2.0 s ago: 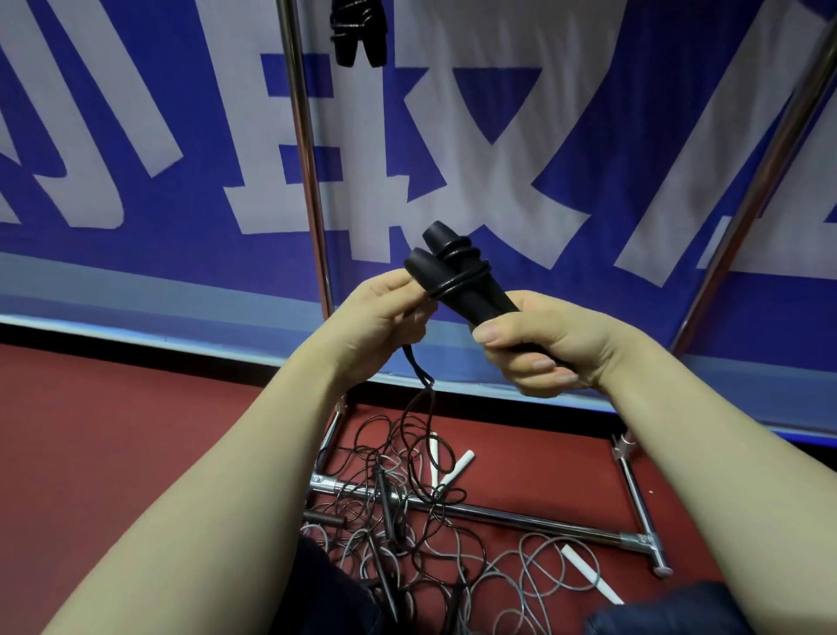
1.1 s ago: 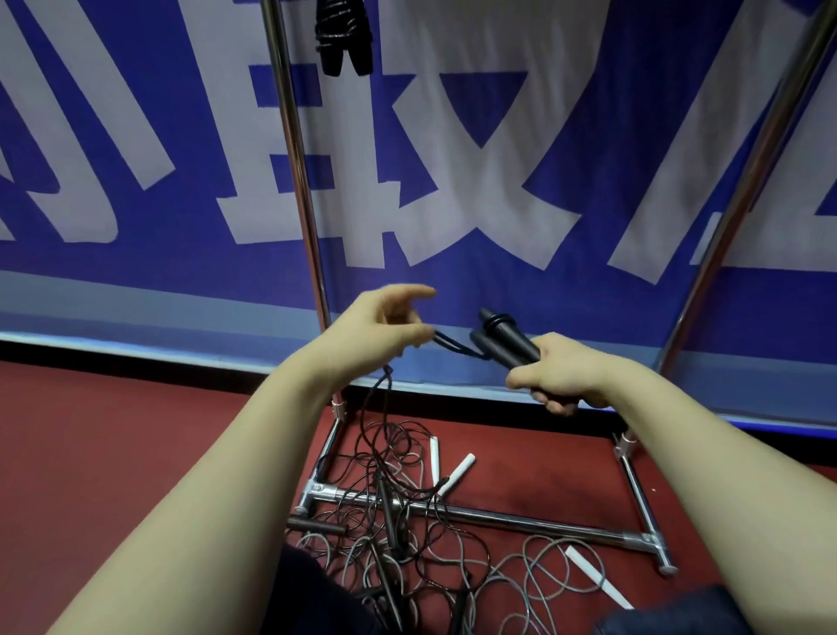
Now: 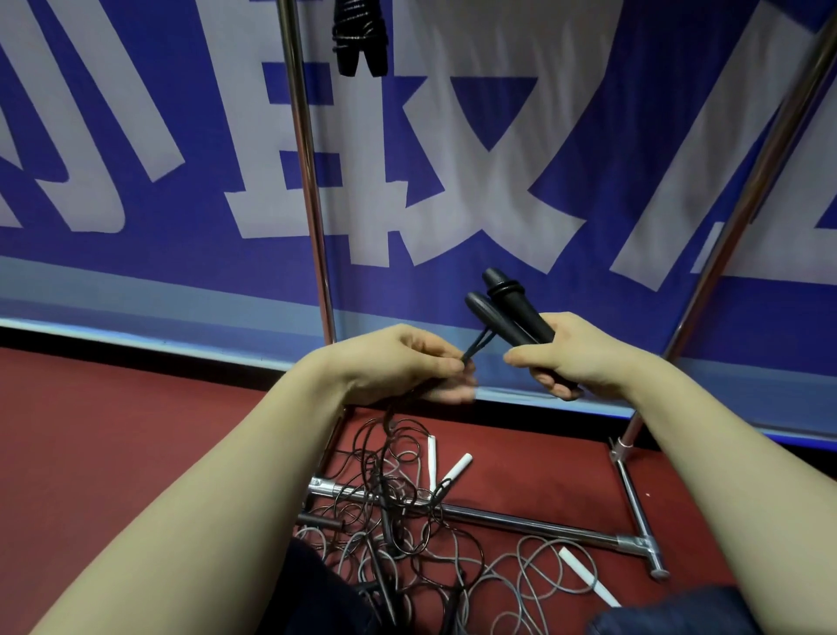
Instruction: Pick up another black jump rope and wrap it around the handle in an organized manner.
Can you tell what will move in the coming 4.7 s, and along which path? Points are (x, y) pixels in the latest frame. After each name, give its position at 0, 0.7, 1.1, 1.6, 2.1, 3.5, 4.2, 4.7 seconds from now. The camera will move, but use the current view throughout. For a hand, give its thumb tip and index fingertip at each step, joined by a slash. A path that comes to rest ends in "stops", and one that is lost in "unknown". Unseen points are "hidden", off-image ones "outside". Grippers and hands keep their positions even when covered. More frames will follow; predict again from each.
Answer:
black jump rope: (518, 322) (503, 302) (499, 300) (496, 290) (482, 305) (453, 334) (479, 322) (471, 312)
left hand: (458, 365)/(469, 373) (460, 313)/(473, 310) (451, 311)/(476, 307) (446, 241)/(470, 279) (472, 258)/(443, 299) (438, 305)/(426, 336) (445, 282)/(445, 312) (435, 286)/(425, 321)
right hand: (507, 360)/(523, 351) (488, 342)/(485, 331) (482, 345)/(491, 334) (480, 331)/(499, 324) (480, 348)/(495, 331) (494, 365)/(480, 323) (461, 330)/(466, 344) (454, 334)/(463, 327)

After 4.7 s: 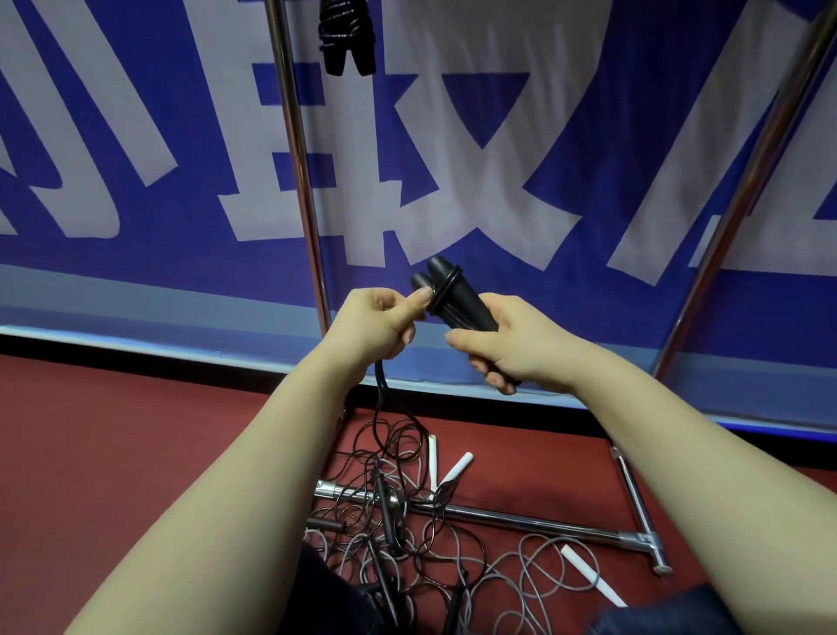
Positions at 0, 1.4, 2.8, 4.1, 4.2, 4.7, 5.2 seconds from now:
black jump rope: (466, 312) (473, 310) (449, 307) (485, 291) (482, 289) stops
left hand: (428, 286)/(420, 322) (437, 275)/(409, 318) (448, 276)/(431, 326) (435, 297)/(443, 319) (439, 297)/(447, 319) (439, 272)/(449, 314) (442, 275)/(441, 322)
right hand: (448, 334)/(457, 327) (452, 333)/(437, 332) (483, 336)/(475, 296) (469, 300)/(478, 317) (465, 301)/(478, 316) (457, 313)/(456, 310) (463, 310)/(470, 303)

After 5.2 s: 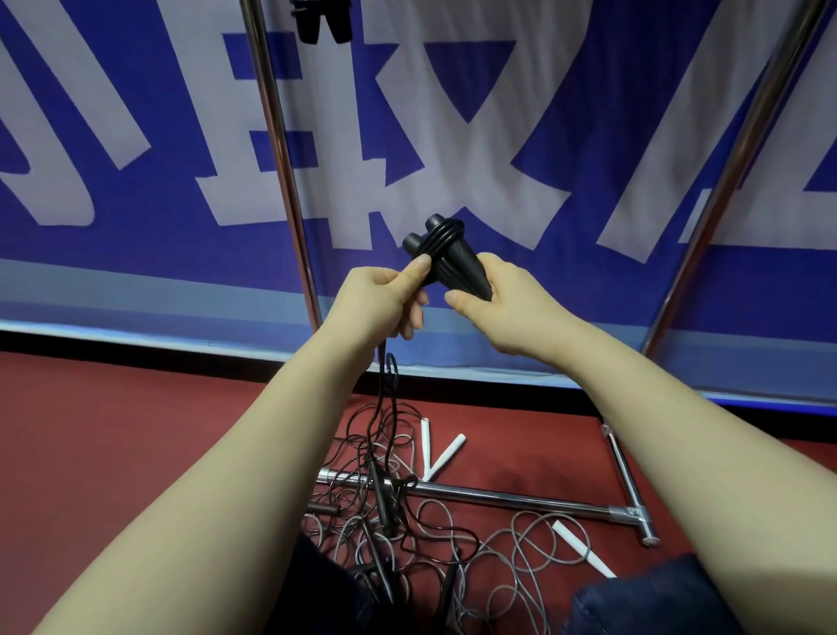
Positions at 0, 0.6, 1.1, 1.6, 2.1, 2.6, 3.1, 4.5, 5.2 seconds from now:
black jump rope: (462, 268) (435, 272) (448, 262) (476, 260) (460, 259) (429, 266) (433, 259) (463, 261) (434, 258)
left hand: (426, 255)/(426, 303) (429, 240)/(426, 288) (424, 235)/(425, 293) (430, 275)/(431, 301) (433, 260)/(440, 285) (429, 233)/(411, 289) (397, 223)/(436, 274) (442, 282)/(442, 307) (418, 238)/(434, 276)
right hand: (448, 290)/(456, 283) (433, 304)/(451, 288) (434, 271)/(439, 299) (460, 272)/(470, 291) (452, 278)/(475, 291) (428, 284)/(445, 281) (439, 259)/(423, 295) (455, 290)/(474, 287) (430, 268)/(429, 275)

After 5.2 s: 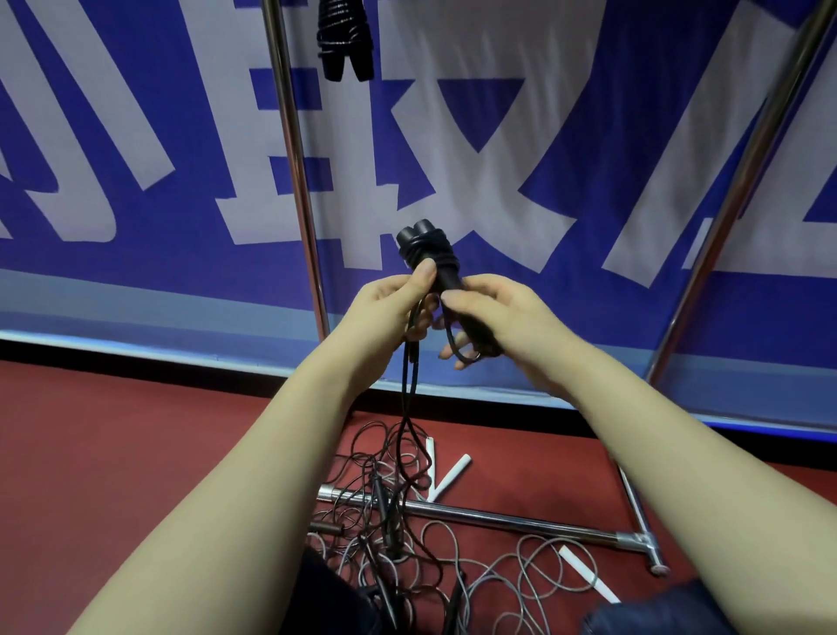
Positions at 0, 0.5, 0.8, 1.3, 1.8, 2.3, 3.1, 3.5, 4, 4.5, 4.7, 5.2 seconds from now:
black jump rope: (447, 281) (452, 278) (461, 275) (463, 277) (448, 282) (449, 281) (446, 270) (448, 276) (467, 275) (465, 286) (446, 288) (443, 290)
left hand: (432, 263)/(446, 299) (432, 259)/(455, 290) (433, 269)/(445, 307) (440, 289)/(447, 309) (443, 261)/(449, 302) (434, 254)/(445, 307) (454, 249)/(464, 293) (449, 255)/(434, 307) (450, 298)/(454, 318) (458, 297)/(445, 331) (458, 273)/(441, 325) (447, 280)/(436, 320)
right hand: (444, 291)/(441, 297) (460, 277)/(438, 310) (456, 283)/(474, 315) (459, 298)/(484, 307) (442, 312)/(475, 306) (457, 290)/(441, 333) (444, 300)/(454, 328) (438, 310)/(456, 333) (465, 305)/(482, 327) (472, 321)/(500, 330) (463, 318)/(477, 318) (437, 321)/(464, 318)

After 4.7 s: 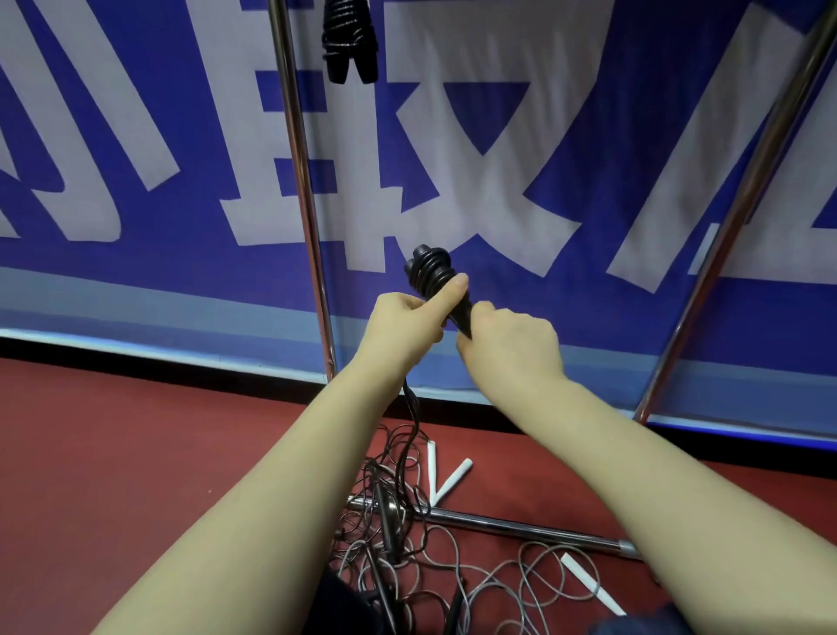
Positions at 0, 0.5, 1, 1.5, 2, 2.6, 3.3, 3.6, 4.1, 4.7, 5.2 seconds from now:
black jump rope: (450, 292) (446, 294) (448, 272) (440, 270) (451, 284) (461, 281) (444, 283) (423, 317) (421, 420) (456, 437) (459, 427)
left hand: (462, 277)/(444, 329) (450, 284)/(439, 324) (433, 262)/(456, 291) (424, 256)/(460, 287) (437, 262)/(441, 321) (443, 280)/(436, 323) (465, 283)/(445, 323) (437, 322)/(412, 345) (436, 403)/(400, 427) (456, 426)/(441, 434) (464, 412)/(458, 380)
right hand: (466, 323)/(481, 323) (440, 325)/(467, 322) (478, 272)/(448, 299) (481, 287)/(445, 305) (454, 342)/(439, 333) (471, 352)/(470, 328) (451, 336)/(457, 311) (494, 328)/(472, 280) (441, 426)/(423, 381) (462, 463)/(479, 442) (456, 440)/(462, 402)

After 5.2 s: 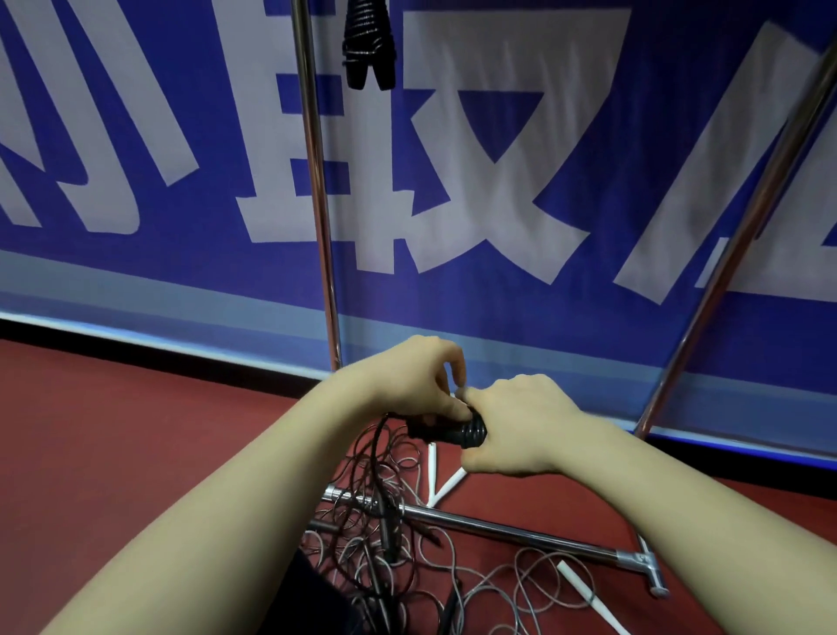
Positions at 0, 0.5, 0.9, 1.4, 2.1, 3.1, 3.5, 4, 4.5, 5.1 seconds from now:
black jump rope: (460, 428) (501, 377) (485, 337) (494, 308) (464, 309) (435, 300) (432, 295) (452, 304) (473, 295) (495, 288)
left hand: (465, 414)/(461, 383) (492, 362)/(492, 355) (481, 300)/(479, 360) (485, 302)/(477, 333) (457, 287)/(440, 314) (431, 253)/(428, 290) (425, 254)/(426, 292) (461, 273)/(456, 303) (464, 269)/(478, 304) (452, 276)/(462, 309)
right hand: (457, 441)/(464, 404) (482, 379)/(486, 359) (466, 343)/(489, 297) (477, 312)/(512, 308) (473, 336)/(472, 262) (469, 288)/(418, 295) (459, 284)/(420, 290) (420, 342)/(441, 255) (456, 329)/(467, 280) (490, 317)/(493, 266)

